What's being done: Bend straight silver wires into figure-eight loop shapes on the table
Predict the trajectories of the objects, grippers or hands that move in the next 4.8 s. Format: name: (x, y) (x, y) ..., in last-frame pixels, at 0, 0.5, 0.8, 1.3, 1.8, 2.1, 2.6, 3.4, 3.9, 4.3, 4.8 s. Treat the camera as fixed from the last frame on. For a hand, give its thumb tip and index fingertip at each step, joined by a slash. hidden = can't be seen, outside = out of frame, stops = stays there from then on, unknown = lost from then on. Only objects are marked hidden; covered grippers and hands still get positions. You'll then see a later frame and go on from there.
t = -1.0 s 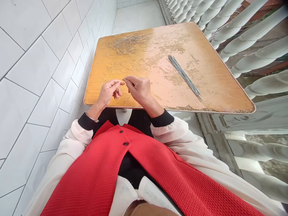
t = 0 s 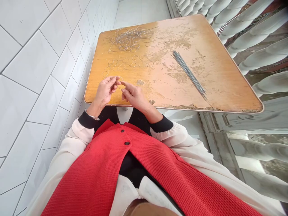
thin silver wire: (120, 80) (121, 87) (120, 89) (120, 90) (120, 90) (117, 92) (114, 92) (118, 88) (121, 90) (119, 88) (121, 86)
left hand: (117, 75)/(119, 79) (121, 84)/(121, 88) (118, 81)/(118, 85) (120, 87)/(120, 87) (122, 87)/(121, 89) (116, 84)/(116, 87) (112, 82)/(113, 84) (115, 81)/(115, 85) (120, 83)/(116, 89) (117, 82)/(115, 88) (111, 77)/(112, 83)
right hand: (119, 89)/(117, 82) (121, 85)/(117, 85) (117, 92)/(117, 91) (118, 89)/(119, 94) (117, 92)/(119, 96) (116, 97)/(116, 96) (117, 99)/(114, 96) (127, 90)/(120, 92) (126, 77)/(125, 85) (126, 84)/(123, 85) (132, 81)/(124, 84)

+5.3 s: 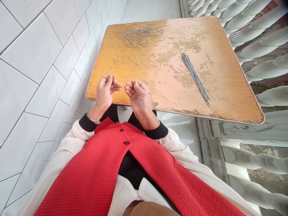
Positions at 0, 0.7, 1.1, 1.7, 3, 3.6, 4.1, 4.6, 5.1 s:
thin silver wire: (123, 87) (121, 89) (121, 88) (122, 86) (120, 89) (119, 87) (122, 88) (129, 85) (131, 82)
left hand: (112, 73)/(113, 78) (123, 88)/(118, 92) (123, 86)/(117, 92) (121, 85)/(120, 89) (119, 81)/(116, 86) (117, 83)/(116, 85) (121, 82)/(120, 85) (129, 87)/(129, 89) (132, 86)/(133, 88)
right hand: (134, 81)/(129, 84) (117, 92)/(120, 92) (119, 90)/(118, 93) (122, 89)/(120, 90) (122, 90)/(121, 94) (120, 89)/(119, 90) (122, 91)/(121, 90) (127, 82)/(127, 83) (128, 80)/(129, 80)

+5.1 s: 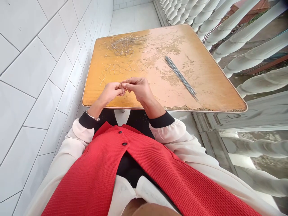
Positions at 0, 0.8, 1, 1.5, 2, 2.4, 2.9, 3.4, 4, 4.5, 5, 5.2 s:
thin silver wire: (123, 87) (125, 89) (126, 90) (124, 89) (126, 86) (125, 88) (125, 89) (124, 90) (125, 92) (126, 92) (125, 88) (127, 81)
left hand: (124, 91)/(126, 92) (123, 95)/(125, 97) (123, 96)/(125, 97) (124, 90)/(122, 88) (122, 87)/(122, 87) (123, 85)/(121, 87) (124, 87)/(121, 89) (124, 87)/(122, 91) (127, 90)/(122, 92) (127, 94)/(123, 93) (125, 87)/(121, 86) (124, 80)/(123, 79)
right hand: (121, 86)/(121, 86) (123, 83)/(124, 82) (122, 81)/(125, 85) (118, 85)/(124, 87) (125, 83)/(127, 87) (123, 84)/(125, 89) (122, 84)/(123, 88) (122, 85)/(123, 88) (121, 85)/(121, 86) (123, 83)/(121, 85) (123, 83)/(123, 82) (125, 77)/(127, 76)

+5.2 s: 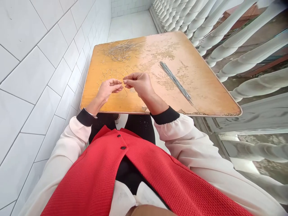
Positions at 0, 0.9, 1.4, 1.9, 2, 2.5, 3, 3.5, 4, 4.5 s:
thin silver wire: (124, 86) (125, 78) (124, 80) stops
left hand: (121, 85)/(120, 84) (122, 76)/(120, 76) (124, 73)/(121, 78) (118, 64)/(118, 76) (118, 64)/(118, 76) (121, 71)/(120, 77) (121, 79)/(122, 80) stops
right hand: (122, 83)/(123, 81) (124, 75)/(126, 79) (123, 82)/(124, 84) (123, 82)/(124, 84) (122, 83)/(124, 84) (122, 80)/(125, 83) (122, 81)/(124, 83) (124, 81)/(125, 83) (126, 82)/(124, 84) (122, 80)/(123, 82)

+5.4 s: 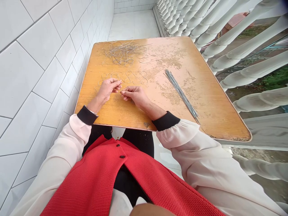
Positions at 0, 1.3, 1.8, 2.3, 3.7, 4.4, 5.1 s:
left hand: (122, 80)/(119, 85) (123, 82)/(121, 86) (122, 85)/(121, 87) (121, 81)/(120, 83) (120, 82)/(120, 83) (122, 83)/(122, 85) (122, 91)/(124, 87)
right hand: (118, 92)/(122, 95) (122, 85)/(124, 92) (122, 89)/(122, 90) (119, 88)/(122, 93) (120, 84)/(123, 93) (120, 88)/(124, 93) (125, 90)/(126, 91)

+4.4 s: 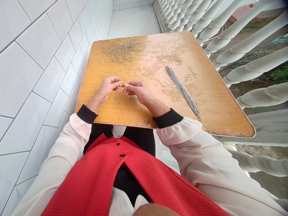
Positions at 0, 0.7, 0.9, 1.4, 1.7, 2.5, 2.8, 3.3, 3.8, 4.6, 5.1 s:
thin silver wire: (123, 85) (124, 86) (124, 86) (126, 85) (125, 85) (129, 87) (124, 84) (124, 87) (123, 87) (125, 89) (126, 89)
left hand: (122, 82)/(121, 83) (121, 89)/(124, 85) (122, 89)/(124, 85) (122, 91)/(124, 89) (122, 91)/(124, 90) (131, 88)/(127, 87) (125, 78)/(122, 82) (122, 77)/(122, 79) (121, 76)/(120, 79) (124, 81)/(122, 86) (124, 84)/(123, 87)
right hand: (120, 86)/(124, 91) (124, 88)/(125, 89) (124, 88)/(125, 88) (124, 81)/(127, 86) (124, 83)/(127, 86) (126, 87)/(129, 90) (122, 84)/(124, 85) (122, 83)/(125, 85) (122, 82)/(125, 86) (123, 81)/(125, 84) (125, 81)/(125, 81)

